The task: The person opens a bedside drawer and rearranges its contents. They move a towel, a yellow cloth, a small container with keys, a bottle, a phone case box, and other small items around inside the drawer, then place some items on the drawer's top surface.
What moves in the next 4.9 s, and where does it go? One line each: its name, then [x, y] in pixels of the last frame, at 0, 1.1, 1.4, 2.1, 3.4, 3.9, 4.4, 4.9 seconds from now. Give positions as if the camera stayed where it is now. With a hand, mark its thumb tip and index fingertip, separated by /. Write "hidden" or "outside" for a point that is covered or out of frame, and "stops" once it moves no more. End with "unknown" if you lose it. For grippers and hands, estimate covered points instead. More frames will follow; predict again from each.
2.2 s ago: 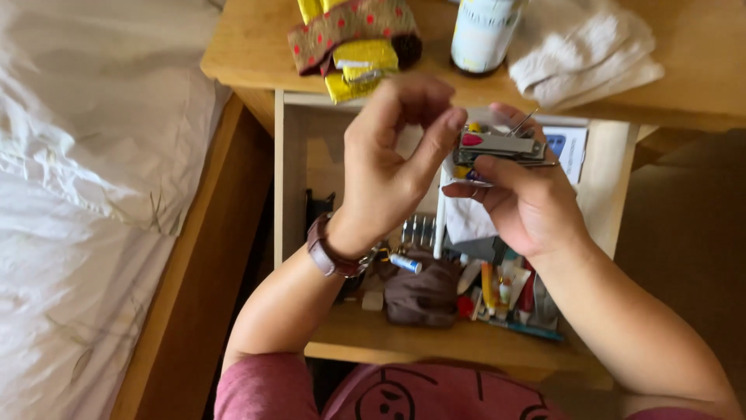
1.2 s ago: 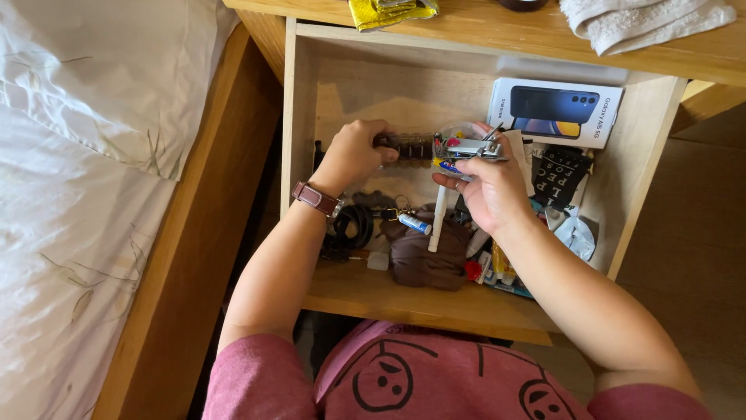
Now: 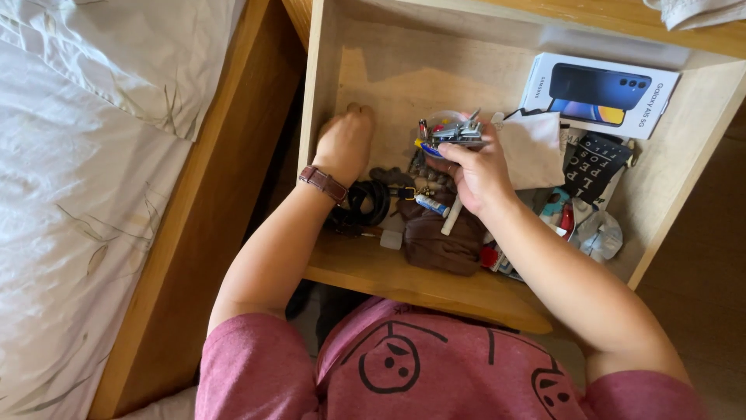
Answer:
small clear tub with nail clippers and trinkets: [449, 135] [441, 123] [451, 116] [439, 106] [482, 99] [480, 131] stops
coiled dark belt: [365, 203] [379, 179] [384, 189] [366, 117] [447, 102] [455, 120] [464, 125] [475, 146]
left hand: [357, 134]/[364, 125] [363, 160]/[381, 153] [372, 169]/[383, 162] [373, 103]/[389, 74] [422, 94]/[443, 72] [430, 106]/[440, 95] [439, 113]/[444, 98] [454, 136]/[480, 100]
right hand: [438, 148]/[460, 114] [442, 134]/[460, 114] [452, 128]/[472, 106] [440, 118]/[460, 97] [480, 105]/[495, 79] [494, 145]/[505, 113] [453, 259]/[447, 232] [446, 237]/[450, 221]

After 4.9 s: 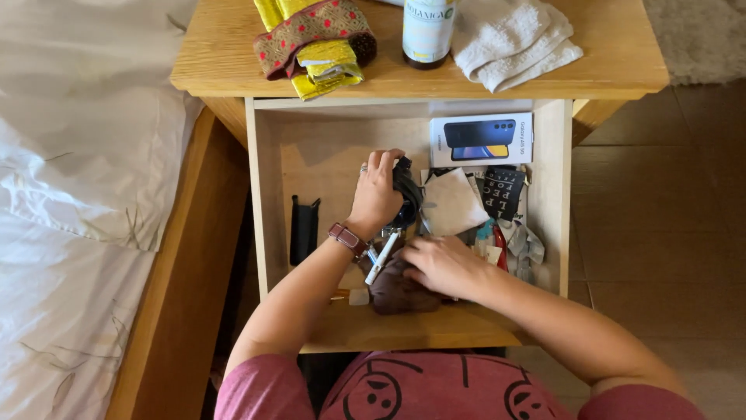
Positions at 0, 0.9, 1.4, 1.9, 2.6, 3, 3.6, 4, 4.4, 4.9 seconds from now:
coiled dark belt: [404, 192] [406, 206] [407, 190] [405, 187] [376, 215] stops
white cloth pouch: [453, 202] [453, 202] [453, 202] [447, 205] [463, 202] [475, 202] [397, 140] [320, 150] [296, 146] [294, 136]
flat dark grey case: [455, 235] [455, 235] [455, 235] [455, 235] [455, 235] [452, 186] [363, 143] [342, 143] [326, 136] [324, 174]
black fabric with white lettering: [502, 191] [502, 191] [502, 191] [502, 191] [502, 191] [502, 191] [502, 191] [502, 191] [502, 191] [492, 207]
left hand: [389, 189]/[400, 158] [384, 213]/[397, 169] [416, 215]/[414, 180] [419, 214]/[413, 179] [432, 236]/[432, 223] [439, 225]/[436, 218] [379, 161]/[356, 118] [309, 155]/[300, 129] [328, 172]/[329, 155] [315, 157]/[318, 145]
right hand: [407, 276]/[407, 261] [412, 281]/[402, 270] [416, 280]/[412, 263] [458, 207]/[467, 192] [462, 195]/[460, 174] [463, 202]/[478, 178] [407, 145]/[417, 132] [340, 161]/[353, 140] [335, 155]/[336, 147] [456, 181]/[447, 179]

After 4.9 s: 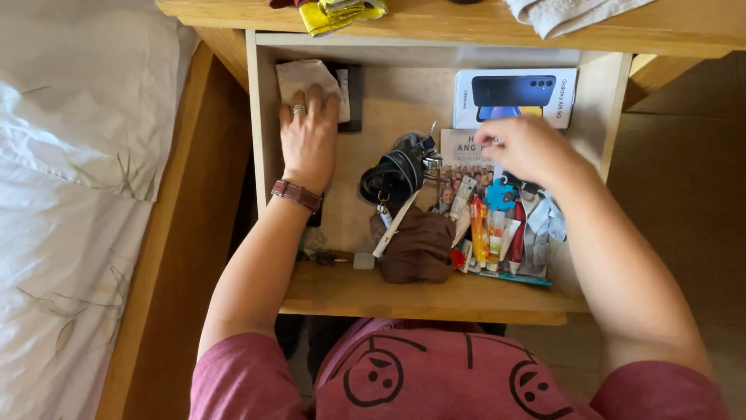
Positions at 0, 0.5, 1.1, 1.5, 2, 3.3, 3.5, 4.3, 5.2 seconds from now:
white cloth pouch: [307, 85] [317, 125] [313, 131] [397, 122] [502, 175] [488, 167] [487, 167] [495, 157] [493, 162]
black fabric with white lettering: [525, 181] [517, 165] [455, 192] [463, 190] hidden hidden hidden hidden hidden
left hand: [329, 110]/[333, 97] [362, 153]/[369, 140] [354, 140]/[359, 144] [435, 153]/[438, 159] [498, 216]/[480, 202] [465, 192]/[464, 197] [463, 190]/[461, 196] [464, 193]/[465, 195] [469, 208]/[468, 206]
right hand: [487, 149]/[476, 145] [528, 161]/[529, 150] [467, 182]/[454, 161] [470, 168]/[477, 148] [523, 178]/[515, 156] [491, 208]/[487, 187] [492, 206]/[484, 182] [502, 190]/[487, 182] [519, 198]/[491, 181]

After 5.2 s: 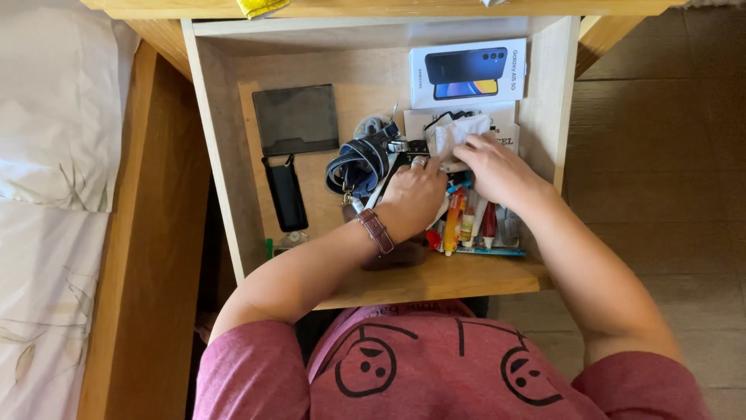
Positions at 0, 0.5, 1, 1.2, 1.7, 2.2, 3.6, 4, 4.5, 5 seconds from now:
white cloth pouch: [457, 136] [456, 128] [468, 169] [465, 153] [469, 150] [482, 144] [463, 136] stops
black fabric with white lettering: hidden [443, 164] [443, 164] [443, 164] [443, 164] [443, 164] [443, 164] [443, 164] [395, 186] hidden
brown soft pouch: [399, 252] [399, 252] [399, 252] [399, 252] [399, 252] [399, 252] [399, 252] [399, 230] [384, 233] [375, 226]
left hand: [438, 186]/[436, 184] [444, 166]/[436, 138] [453, 126]/[460, 125] [459, 116]/[457, 120] [452, 129]/[458, 122] [411, 122]/[439, 104] [424, 212]/[422, 209] [410, 257]/[404, 214] [371, 238]/[375, 231] [368, 232]/[372, 210]
right hand: [485, 171]/[457, 157] [482, 136]/[467, 133] [490, 141]/[472, 97] [470, 151]/[459, 106] [477, 140]/[475, 127] [522, 112]/[517, 106] [451, 207]/[471, 207] [436, 218]/[439, 213] [420, 210]/[418, 201] [409, 199]/[403, 190]

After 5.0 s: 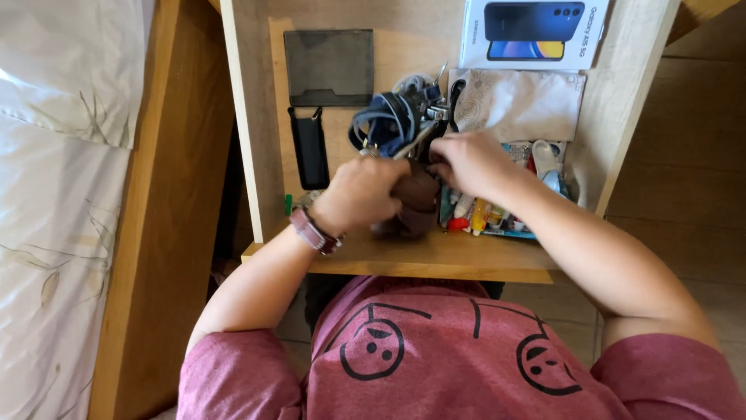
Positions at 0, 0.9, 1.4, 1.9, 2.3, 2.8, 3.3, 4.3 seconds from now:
coiled dark belt: [386, 121] [386, 121] [386, 121] [386, 121] [386, 121] [394, 124] [375, 55] [407, 53]
brown soft pouch: [410, 201] [411, 212] [408, 214] [406, 205] [419, 206] [389, 204] stops
green and white toy car: hidden hidden hidden [413, 129] [437, 102] [443, 147] [462, 124] [469, 56]
long white stick: [413, 144] [385, 165] [371, 170] stops
left hand: [394, 203]/[401, 180] [395, 242]/[395, 220] [396, 240]/[392, 219] [396, 233]/[390, 205] [395, 202]/[408, 175] [405, 164]/[393, 79] [381, 82]/[364, 19] [406, 126]/[406, 110]
right hand: [440, 171]/[435, 161] [435, 167]/[425, 166] [438, 176]/[422, 173] [427, 142]/[429, 133] [446, 107]/[437, 96] [417, 164]/[435, 157] [440, 136]/[438, 135] [463, 49]/[466, 46]

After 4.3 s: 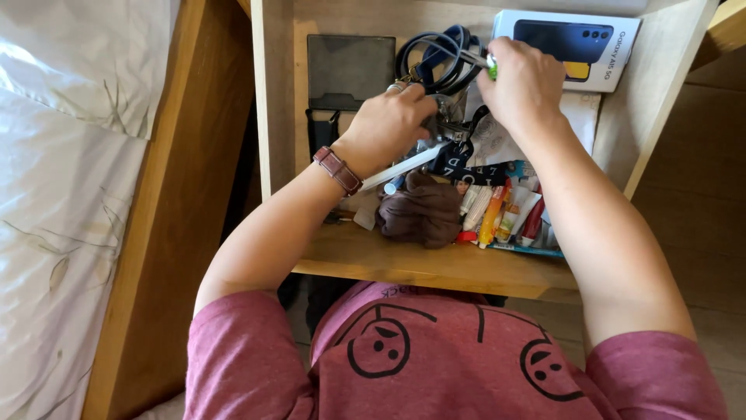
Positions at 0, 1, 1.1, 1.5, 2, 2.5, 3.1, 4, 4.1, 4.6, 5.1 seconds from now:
green and white toy car: [491, 66] [372, 202] [359, 211] hidden hidden hidden hidden hidden hidden [468, 95] [508, 73]
grey cord: [424, 117] [424, 117] [424, 117] [424, 117] [424, 117] [424, 117] [424, 117] [440, 102] [442, 104] [451, 108] [475, 94]
left hand: [424, 131]/[425, 115] [344, 185]/[338, 192] [339, 186]/[334, 192] [324, 196]/[325, 205] [326, 206]/[326, 215] [325, 217]/[323, 222] [316, 219]/[317, 224] [419, 100]/[432, 78] [423, 105]/[433, 82] [423, 95]/[444, 60] [431, 90]/[443, 32]
right hand: [485, 59]/[489, 56] [365, 221]/[363, 213] [350, 224]/[351, 217] [342, 224]/[352, 216] [342, 226]/[339, 211] [340, 228]/[342, 215] [345, 227]/[344, 215] [446, 109]/[445, 101] [445, 105]/[445, 98] [456, 103]/[456, 88] [483, 86]/[487, 72]

